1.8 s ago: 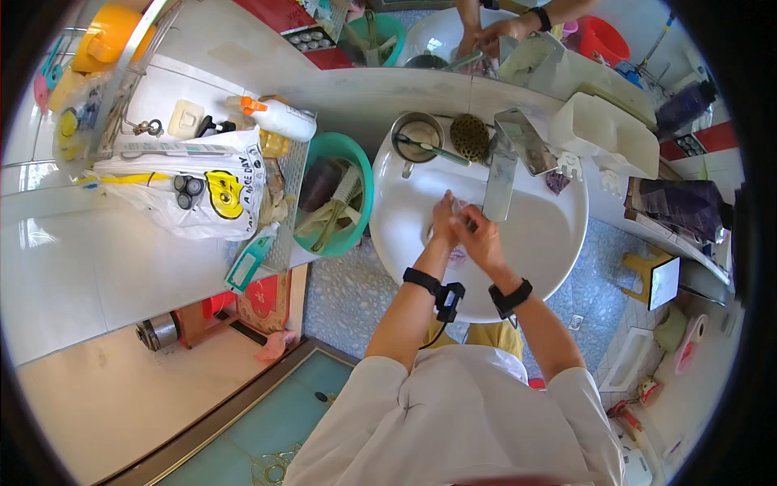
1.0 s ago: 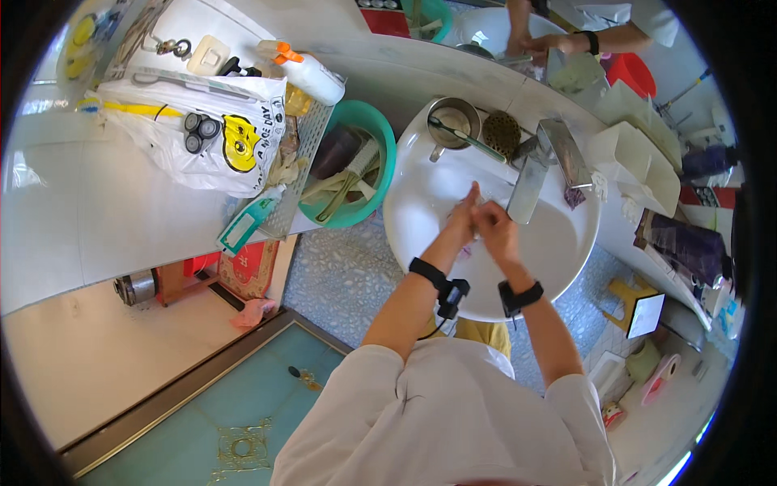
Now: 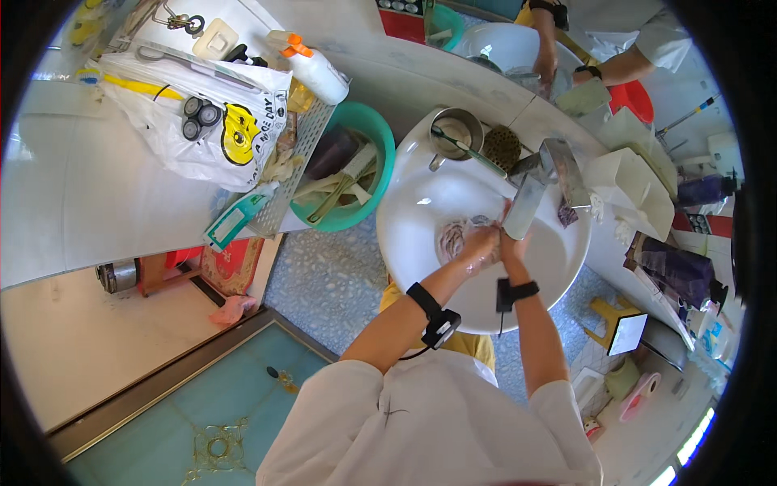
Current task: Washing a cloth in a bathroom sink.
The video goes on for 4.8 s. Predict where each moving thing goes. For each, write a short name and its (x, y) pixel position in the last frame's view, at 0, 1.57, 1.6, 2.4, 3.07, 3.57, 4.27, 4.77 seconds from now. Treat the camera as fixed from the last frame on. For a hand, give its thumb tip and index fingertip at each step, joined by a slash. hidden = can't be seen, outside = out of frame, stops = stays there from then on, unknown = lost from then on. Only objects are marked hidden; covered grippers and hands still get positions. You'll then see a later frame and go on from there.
pale pink cloth: (464, 236) (489, 243) (492, 244) (474, 231) (498, 243) (464, 236) (484, 233) (473, 228)
left hand: (494, 223)/(501, 234) (492, 220)/(486, 222) (491, 227)/(484, 225) (475, 204)/(490, 221) (495, 233)/(493, 226) (479, 231)/(492, 224) (485, 208)/(485, 209) (472, 224)/(472, 215)
right hand: (500, 215)/(506, 216) (512, 226)/(516, 215) (518, 225)/(523, 213) (481, 220)/(491, 218) (530, 238)/(530, 227) (489, 218)/(472, 208) (523, 236)/(527, 225) (479, 236)/(492, 204)

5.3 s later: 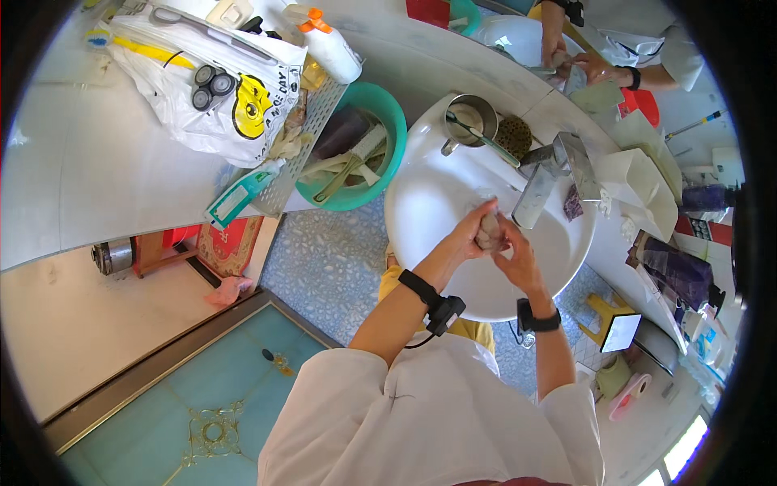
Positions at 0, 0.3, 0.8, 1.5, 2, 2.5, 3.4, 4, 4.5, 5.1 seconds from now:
pale pink cloth: (490, 231) (505, 242) (499, 226) (545, 238) (497, 215) (507, 218) (499, 222) (542, 241) (487, 226) (500, 223)
left hand: (491, 203)/(505, 220) (509, 223)/(524, 234) (494, 243)/(492, 225) (534, 193)/(536, 203) (504, 202)/(496, 195) (514, 214)/(517, 222) (503, 240)/(492, 222) (537, 198)/(535, 202) (482, 186)/(478, 188) (505, 207)/(508, 211)
right hand: (501, 250)/(502, 223) (530, 224)/(519, 212) (492, 206)/(497, 196) (561, 234)/(557, 225) (499, 197)/(489, 198) (533, 234)/(537, 218) (502, 213)/(507, 202) (552, 232)/(549, 225) (495, 204)/(485, 206) (536, 230)/(538, 218)

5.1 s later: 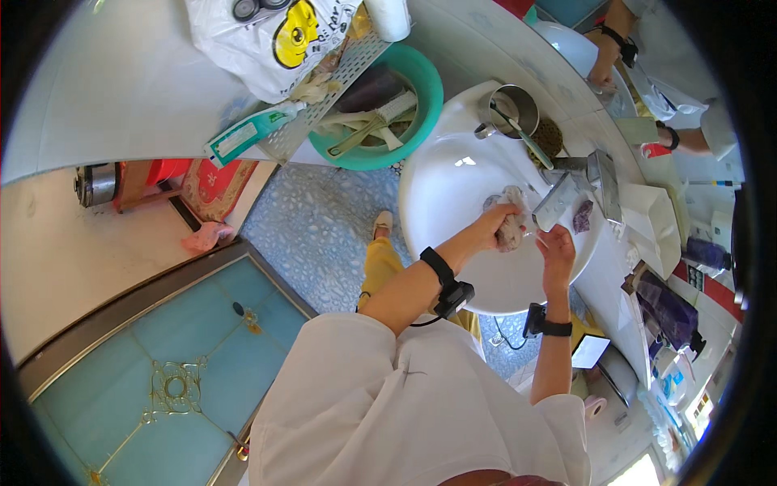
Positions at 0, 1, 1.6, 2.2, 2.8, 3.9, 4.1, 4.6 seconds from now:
pale pink cloth: (510, 221) (507, 214) (528, 240) (499, 200) (506, 228) (519, 223) (506, 206) (511, 212)
left hand: (519, 207)/(519, 211) (501, 218)/(504, 217) (543, 200)/(534, 210) (487, 192)/(476, 182) (508, 226)/(512, 235) (536, 199)/(522, 201) (526, 206)/(514, 199) (499, 235)/(500, 192)
right hand: (544, 237)/(548, 226) (546, 204)/(537, 194) (542, 225)/(528, 217) (522, 208)/(518, 193) (536, 220)/(533, 210) (528, 219)/(519, 212) (512, 199)/(502, 195) (532, 206)/(526, 198)

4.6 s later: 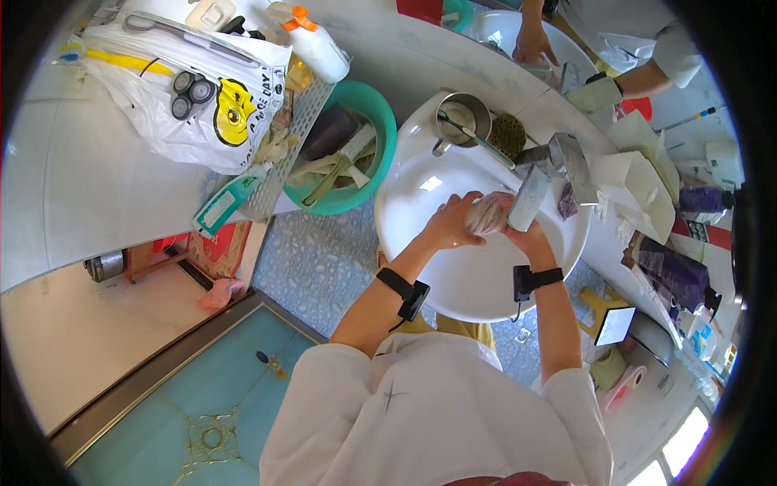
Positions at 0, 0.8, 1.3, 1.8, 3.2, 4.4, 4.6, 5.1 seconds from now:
pale pink cloth: (488, 215) (491, 243) (482, 228) (500, 223) (484, 221) (483, 235) (456, 231) (478, 262)
left hand: (480, 241)/(473, 198) (498, 231)/(502, 241) (478, 214)/(498, 234) (496, 238)/(489, 210) (487, 239)/(472, 221) (496, 223)/(495, 233) (469, 224)/(469, 231) (474, 248)/(496, 276)
right hand: (507, 203)/(500, 196) (530, 215)/(516, 201) (505, 188)/(493, 184) (507, 205)/(509, 203) (480, 195)/(482, 198) (562, 246)/(574, 214) (555, 254)/(571, 227) (517, 239)/(501, 223)

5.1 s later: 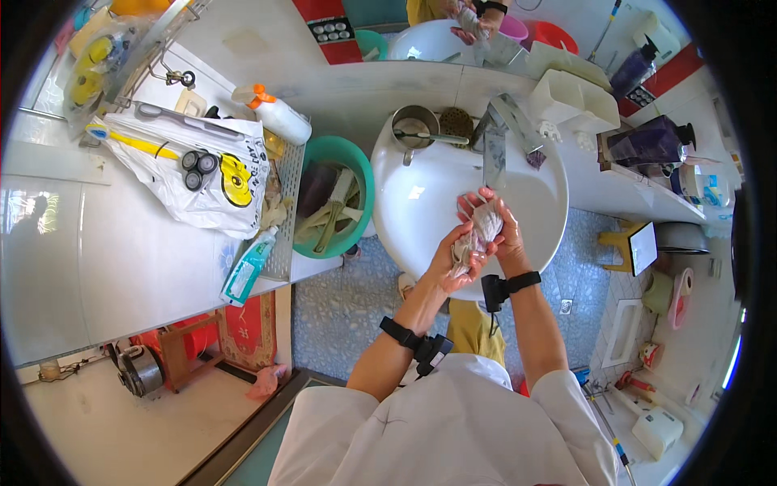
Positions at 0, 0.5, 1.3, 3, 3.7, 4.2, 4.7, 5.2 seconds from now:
pale pink cloth: (478, 233) (493, 230) (513, 229) (465, 249) (549, 242) (515, 222) (521, 226) (567, 279)
left hand: (468, 222)/(500, 238) (490, 248)/(480, 237) (498, 197)/(495, 196) (471, 244)/(468, 244) (560, 266)/(547, 259) (504, 241)/(495, 225) (514, 250)/(504, 224) (578, 304)/(575, 286)
right hand: (500, 198)/(482, 193) (492, 213)/(487, 209) (526, 220)/(513, 217) (514, 220)/(515, 202) (561, 214)/(535, 194) (513, 196)/(513, 197) (534, 203)/(521, 196) (597, 264)/(572, 231)

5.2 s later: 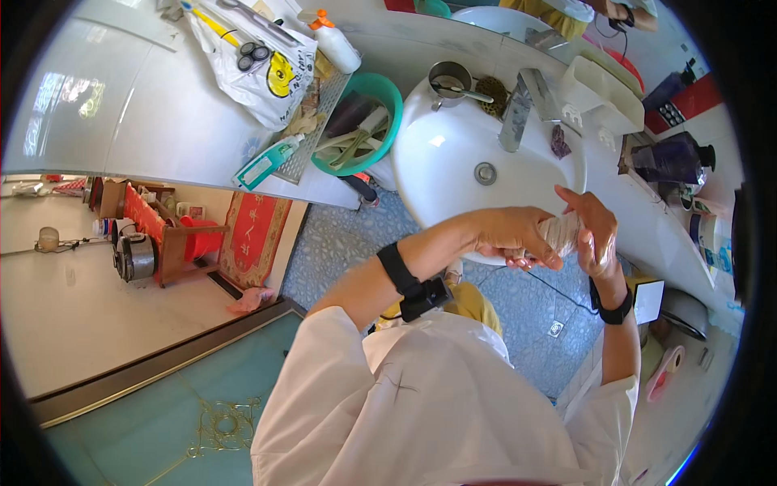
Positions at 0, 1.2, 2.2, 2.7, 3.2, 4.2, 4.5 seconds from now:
pale pink cloth: (552, 237) (545, 157) (422, 111) (532, 237) (517, 224) (441, 205) (407, 147)
left hand: (559, 267)/(562, 254) (529, 208)/(530, 165) (447, 153)/(433, 117) (522, 268)/(516, 229) (488, 204)/(500, 206) (435, 192)/(444, 185) (355, 200)/(362, 196)
right hand: (585, 224)/(567, 193) (616, 189)/(584, 158) (681, 233)/(669, 186) (542, 227)/(531, 221) (558, 224)/(549, 206) (457, 188)/(446, 184) (402, 158)/(407, 136)

